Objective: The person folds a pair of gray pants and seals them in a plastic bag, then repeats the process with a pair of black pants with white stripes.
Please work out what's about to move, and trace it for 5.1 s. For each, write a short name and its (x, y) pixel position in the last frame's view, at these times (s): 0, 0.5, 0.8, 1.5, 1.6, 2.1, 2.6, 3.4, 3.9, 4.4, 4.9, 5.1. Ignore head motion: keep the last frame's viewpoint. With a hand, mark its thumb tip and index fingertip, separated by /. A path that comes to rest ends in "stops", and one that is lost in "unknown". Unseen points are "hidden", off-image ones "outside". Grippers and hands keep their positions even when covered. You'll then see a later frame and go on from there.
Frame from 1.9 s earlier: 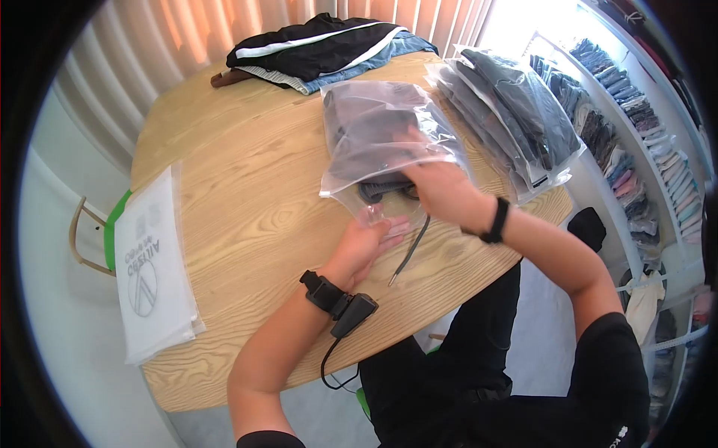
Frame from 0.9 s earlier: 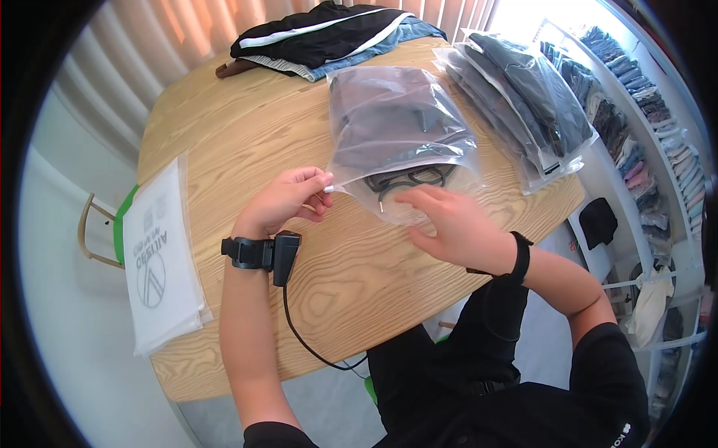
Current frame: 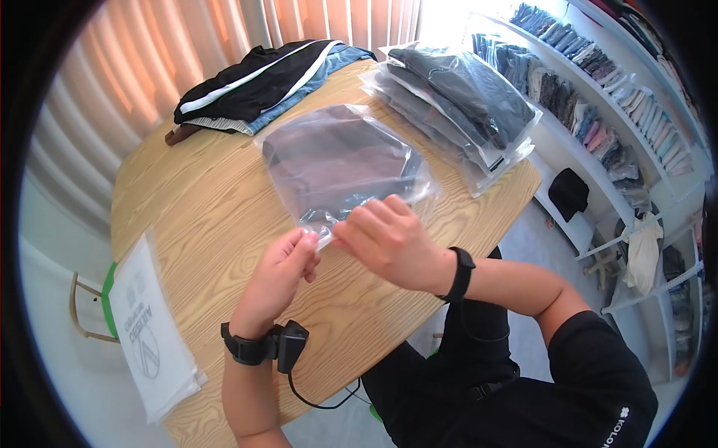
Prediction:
clear plastic zip bag: (346, 170) (353, 199) (357, 221) (360, 226) (360, 225) (362, 230) (363, 233) (362, 230) (363, 227) (372, 233) (412, 253) (431, 278)
folded gray pants: (342, 166) (342, 187) (346, 204) (351, 215) (350, 212) (354, 215) (352, 219) (352, 217) (356, 214) (367, 220) (402, 242) (427, 278)
left hand: (311, 231)/(318, 251) (309, 278)/(303, 298) (356, 304)/(355, 298) (402, 319)/(405, 297) (384, 285)/(381, 254) (370, 298)/(335, 228) (358, 264)/(328, 206) (362, 265)/(333, 210) unknown
right hand: (347, 241)/(352, 233) (471, 217)/(471, 205) (456, 237)/(444, 219) (408, 258)/(390, 235) (389, 246)/(372, 219) (392, 249)/(378, 208) (364, 228)/(347, 188) (366, 230)/(356, 187) (368, 231)/(357, 190) (455, 352)/(444, 359) (498, 277)/(466, 299) (507, 263)/(476, 270)

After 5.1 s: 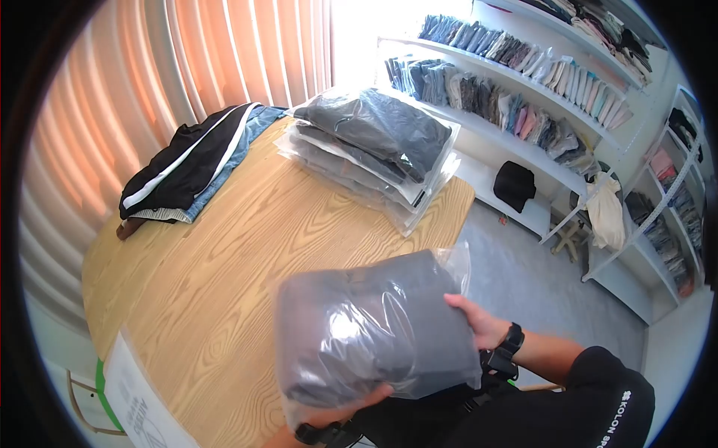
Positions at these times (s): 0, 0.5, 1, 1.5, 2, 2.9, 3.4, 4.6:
clear plastic zip bag: (376, 330) (415, 123) (367, 111) (373, 114) (380, 119) stops
folded gray pants: (372, 330) (410, 114) (362, 109) (367, 113) (374, 119) stops
black pants with white stripes: (186, 160) (186, 160) (186, 160) (186, 160) (186, 160) (186, 160) (186, 160) (227, 160)
left hand: (379, 380)/(370, 346) (354, 362)/(362, 329) (351, 355)/(363, 338) (352, 355)/(365, 339) (347, 351)/(360, 336) (348, 350)/(363, 338) (342, 346)/(362, 338) (260, 306)/(278, 295)
right hand: (448, 295)/(421, 308) (494, 53)/(460, 53) (415, 108)/(409, 113) (426, 111)/(420, 115) (459, 116)/(440, 125) (198, 218)/(200, 217) (184, 195)/(185, 191) (183, 140)/(182, 149)

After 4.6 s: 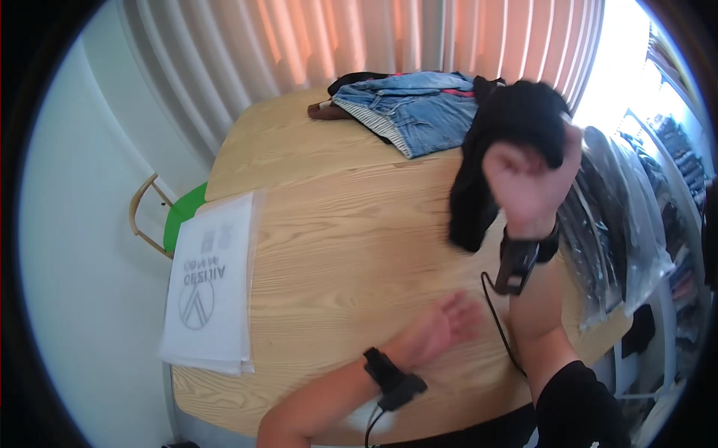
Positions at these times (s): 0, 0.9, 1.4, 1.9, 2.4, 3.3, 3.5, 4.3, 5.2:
black pants with white stripes: (505, 140) (359, 282) (376, 300) (358, 295) (339, 350) (354, 343) (369, 334) (388, 340) (372, 346)
left hand: (450, 299)/(472, 300) (172, 285)/(192, 274) (283, 378)/(269, 361) (177, 350)/(175, 314) (149, 346)/(143, 340) (404, 262)/(391, 227) (411, 249)/(402, 232) (411, 270)/(402, 249) (330, 243)/(323, 231)
right hand: (560, 117)/(554, 125) outside (496, 321)/(477, 300) (469, 358)/(461, 344) (497, 370)/(495, 344) (467, 224)/(458, 227) (473, 201)/(462, 205) (553, 163)/(544, 168) (504, 200)/(507, 197)

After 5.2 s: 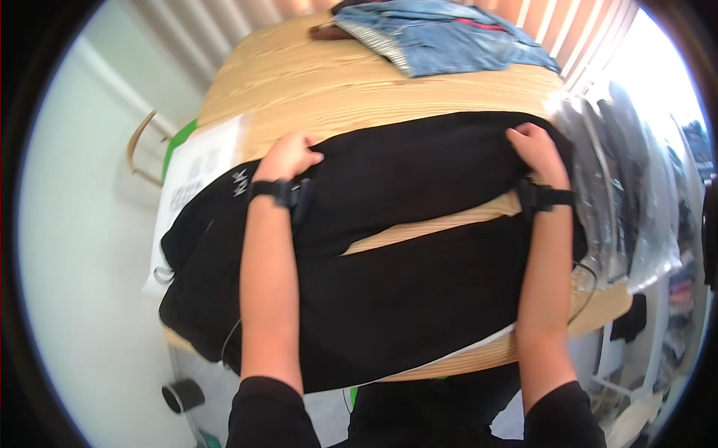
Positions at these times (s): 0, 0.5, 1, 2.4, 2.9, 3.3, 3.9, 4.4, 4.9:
black pants with white stripes: (359, 274) (383, 268) (322, 303) (331, 195) (335, 196) (354, 191) (356, 188) (318, 197) (332, 193)
left hand: (315, 159)/(309, 147) (317, 161)/(299, 140) (222, 229)/(212, 191) (147, 225)/(144, 226) (163, 221)/(160, 199) (263, 169)/(265, 161) (240, 211)/(239, 185) (273, 249)/(257, 214) (154, 227)/(172, 204)
right hand: (511, 130)/(516, 130) (507, 138)/(525, 124) (539, 245)/(538, 187) (535, 134)/(537, 117) (529, 123)/(539, 118) (539, 98)/(541, 96) (532, 124)/(539, 114) (523, 140)/(514, 141) (548, 96)/(531, 92)

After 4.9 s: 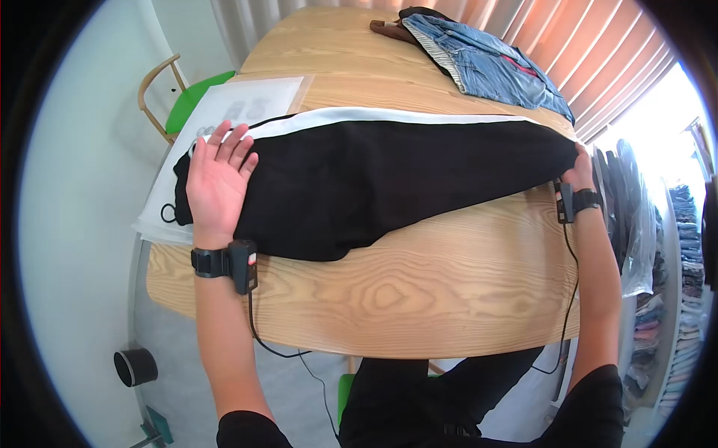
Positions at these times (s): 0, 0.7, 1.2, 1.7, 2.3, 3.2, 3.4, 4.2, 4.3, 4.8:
black pants with white stripes: (365, 177) (355, 184) (362, 183) (377, 190) (428, 184) (508, 248) (511, 251) (517, 224) (516, 223) (538, 233)
left hand: (200, 142)/(231, 124) (227, 145)/(245, 139) (239, 147)/(247, 140) (169, 172)/(172, 164) (201, 159)/(205, 152) (458, 254)/(452, 245) (454, 240)/(448, 241) (478, 269)/(475, 226) (478, 283)/(482, 241) (499, 285)/(497, 256)
right hand: (573, 140)/(561, 134) (485, 210)/(476, 188) (505, 182)/(515, 162) (554, 152)/(548, 153) (467, 178)/(467, 156) (553, 297)/(540, 276) (561, 273)/(550, 260) (514, 324)/(530, 285) (508, 337)/(518, 309) (521, 365)/(525, 353)

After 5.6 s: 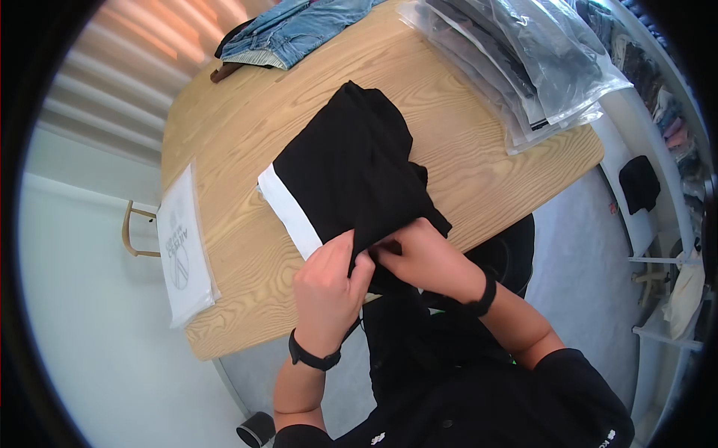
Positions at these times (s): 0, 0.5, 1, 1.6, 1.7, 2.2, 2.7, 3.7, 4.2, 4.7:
black pants with white stripes: (350, 179) (357, 210) (345, 220) (341, 243) (344, 247) (385, 251) (385, 251) (400, 248) (422, 248) (435, 276)
frosted plastic bag with lettering: (185, 246) (185, 246) (185, 246) (185, 246) (185, 246) (180, 251) (179, 249) (180, 218) (267, 172) (267, 172)
left hand: (360, 255)/(353, 235) (296, 288)/(292, 257) (324, 270)/(334, 250) (377, 318)/(342, 256) (366, 331)/(351, 272) (191, 305)/(193, 297) (196, 299)/(196, 291) (197, 243)/(198, 232) (357, 264)/(353, 235) (424, 325)/(379, 268)
right hand: (383, 252)/(375, 243) (442, 297)/(417, 281) (399, 208)/(399, 178) (369, 292)/(365, 260) (370, 295)/(367, 261) (412, 281)/(404, 242) (414, 282)/(407, 241) (428, 290)/(417, 230) (441, 291)/(434, 239) (436, 333)/(430, 283)

